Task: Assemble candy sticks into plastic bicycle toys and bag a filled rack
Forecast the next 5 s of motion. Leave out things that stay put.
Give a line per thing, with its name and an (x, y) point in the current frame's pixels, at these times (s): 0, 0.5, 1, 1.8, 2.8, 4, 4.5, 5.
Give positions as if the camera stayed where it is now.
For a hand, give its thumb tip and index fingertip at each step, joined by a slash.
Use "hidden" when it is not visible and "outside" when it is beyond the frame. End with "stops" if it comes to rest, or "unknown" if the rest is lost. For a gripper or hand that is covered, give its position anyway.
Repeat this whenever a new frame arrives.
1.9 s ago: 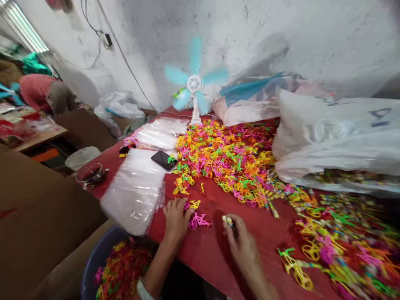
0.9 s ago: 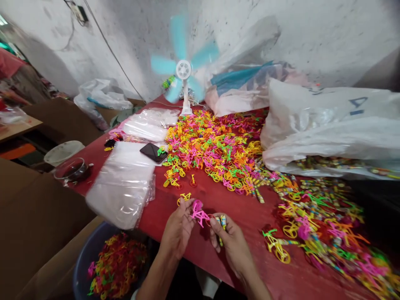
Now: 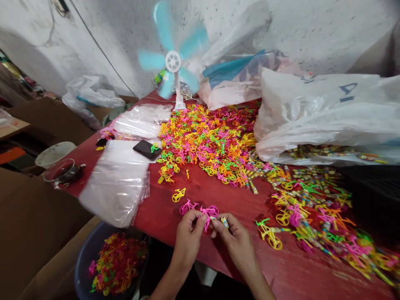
pink toy bicycle: (209, 213) (208, 216) (228, 225) (241, 202) stops
pink toy bicycle: (188, 208) (188, 208) (188, 208) (202, 218) (214, 222) (212, 222) (285, 208) (258, 207)
wrapped candy stick: (216, 220) (211, 224) (230, 236) (244, 214) stops
wrapped candy stick: (225, 223) (220, 228) (240, 240) (214, 221) (217, 226) (217, 223) (298, 222) (261, 218)
incomplete yellow toy bicycle: (179, 195) (179, 195) (179, 195) (179, 195) (179, 195) (179, 195) (182, 193) (170, 203)
small yellow plastic part: (188, 173) (188, 173) (188, 173) (188, 173) (188, 173) (188, 173) (188, 173) (183, 181)
left hand: (207, 215)/(207, 223) (203, 215)/(203, 226) (217, 220)/(220, 232) (205, 216)/(203, 222) (210, 221)/(212, 228) (205, 222)/(208, 225) (184, 199)/(186, 189) (163, 192)/(168, 193)
right hand: (213, 219)/(213, 227) (210, 226)/(212, 234) (229, 236)/(229, 245) (214, 223)/(210, 220) (219, 223)/(211, 228) (222, 224)/(215, 222) (281, 218)/(289, 206) (188, 194)/(176, 188)

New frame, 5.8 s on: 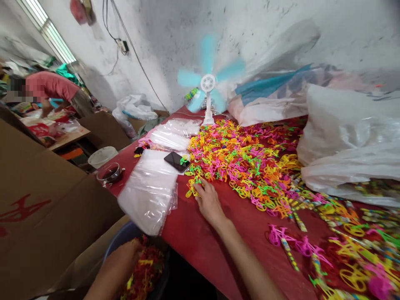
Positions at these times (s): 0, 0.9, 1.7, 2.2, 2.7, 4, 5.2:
yellow and orange toy bicycle: hidden (222, 216) (234, 222) (237, 221) (229, 243) (219, 243) hidden
green and pink toy bicycle: hidden (216, 219) (228, 227) (210, 223) (201, 210) stops
yellow toy bicycle: hidden (217, 206) (188, 209) stops
left hand: (140, 250)/(143, 254) (213, 221)/(216, 206) (225, 222)/(224, 212) (215, 218)/(209, 216) (230, 236)/(231, 238) (219, 237)/(215, 246) unknown
right hand: (200, 196)/(193, 185) (225, 223)/(225, 216) (240, 223)/(236, 226) (247, 227)/(242, 224) (236, 233)/(230, 225) (227, 204)/(221, 199) (360, 214)/(365, 205)

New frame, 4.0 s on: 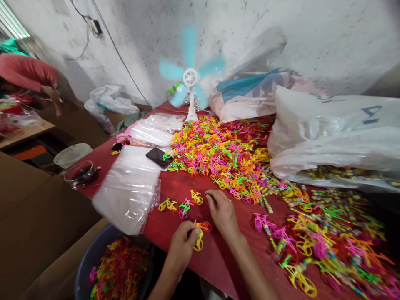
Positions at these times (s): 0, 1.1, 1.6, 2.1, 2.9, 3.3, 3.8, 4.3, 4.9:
yellow and orange toy bicycle: (200, 233) hidden hidden (209, 226) (210, 229) (204, 227) (211, 228) stops
bunch of wrapped candy sticks: hidden hidden hidden hidden (254, 172) (256, 176) (260, 180) (239, 241) (236, 245)
right hand: (208, 197)/(203, 193) (310, 195)/(313, 187) (278, 190)/(283, 182) (234, 188)/(234, 173) (251, 176)/(253, 173) unknown

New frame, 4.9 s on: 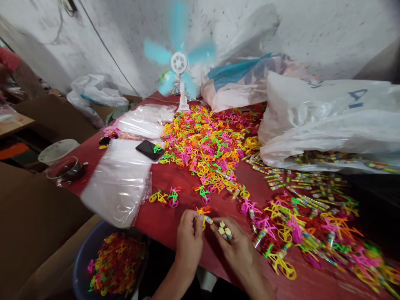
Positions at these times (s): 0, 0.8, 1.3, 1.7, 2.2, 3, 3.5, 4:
green, yellow and pink toy bicycle: (204, 193) (203, 190) (202, 211) (207, 215) (208, 218) hidden hidden hidden
green and pink toy bicycle: (173, 197) (173, 197) (173, 197) (173, 197) (173, 197) (175, 193) (198, 207) (207, 213)
bunch of wrapped candy sticks: (224, 230) (274, 231) (220, 222) (225, 226) (226, 226) (316, 234) (214, 223) (221, 227)
left hand: (201, 215)/(201, 223) (210, 198)/(203, 189) (202, 206)/(202, 208) (204, 211)/(203, 215) (205, 215)/(206, 221) (182, 196)/(179, 193) (198, 206)/(199, 207) (203, 211)/(204, 215)
right hand: (214, 226)/(211, 224) (244, 222)/(249, 217) (210, 221)/(213, 222) (212, 222)/(213, 229) (214, 221)/(215, 232) (295, 225)/(294, 216) (207, 221)/(204, 220) (213, 222)/(209, 221)

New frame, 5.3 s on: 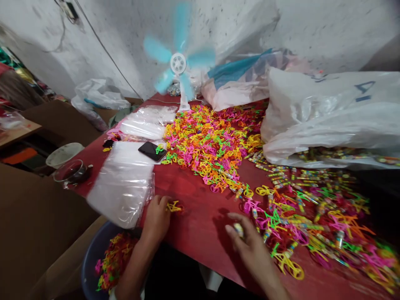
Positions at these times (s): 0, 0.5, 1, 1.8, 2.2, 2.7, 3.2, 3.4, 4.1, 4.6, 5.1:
yellow toy bicycle: (173, 207) (212, 215) (215, 220) (220, 222) (277, 218) hidden hidden hidden hidden hidden hidden
bunch of wrapped candy sticks: (238, 229) (213, 227) (220, 228) (223, 228) hidden hidden hidden hidden hidden hidden hidden
bunch of wrapped candy sticks: hidden hidden hidden hidden hidden hidden (240, 191) (248, 187) (223, 190) (229, 181) (233, 195)
pink, orange and yellow toy bicycle: hidden hidden hidden hidden hidden hidden hidden hidden hidden (216, 182) (206, 196)
left hand: (167, 207)/(174, 201) (202, 211)/(205, 217) (213, 218)/(213, 219) (211, 220)/(213, 227) (230, 211)/(230, 206) (241, 217)/(250, 211) (227, 190)/(237, 183) (234, 177)/(241, 177) (221, 176)/(222, 174) (213, 187)/(212, 181) (208, 201)/(208, 195)
right hand: (230, 223)/(229, 216) (212, 228)/(205, 219) (217, 230)/(218, 223) (223, 226)/(226, 226) (285, 229)/(282, 218) (248, 202)/(247, 194) (304, 195)/(303, 187) (259, 190)/(248, 187) (220, 196)/(218, 195) (227, 181)/(229, 182) (227, 195)/(225, 195)

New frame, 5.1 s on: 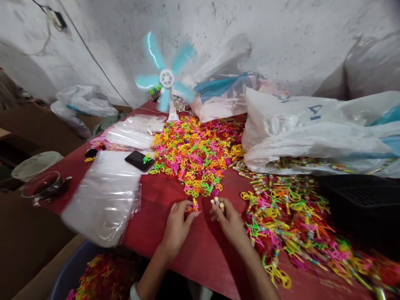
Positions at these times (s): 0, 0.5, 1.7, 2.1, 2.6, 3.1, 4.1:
bunch of wrapped candy sticks: (217, 204) (212, 226) (233, 230) (308, 223) (211, 216) (217, 216) (231, 216)
pink, orange and yellow toy bicycle: (193, 207) (194, 219) (217, 226) hidden hidden hidden hidden
green and yellow toy bicycle: hidden hidden hidden (206, 189) (201, 212) (201, 212) (216, 216)
orange toy bicycle with yellow wheels: hidden hidden hidden hidden (197, 234) (198, 236) (203, 240)
small green plastic part: hidden hidden hidden hidden (201, 206) (200, 202) (190, 201)
left hand: (195, 211)/(194, 206) (195, 216)/(194, 224) (216, 223)/(213, 229) (206, 195)/(210, 190) (196, 207)/(198, 207) (196, 203)/(197, 208) (192, 205)/(190, 204)
right hand: (213, 205)/(211, 205) (204, 226)/(205, 224) (222, 229)/(223, 231) (284, 215)/(286, 215) (201, 215)/(199, 210) unknown

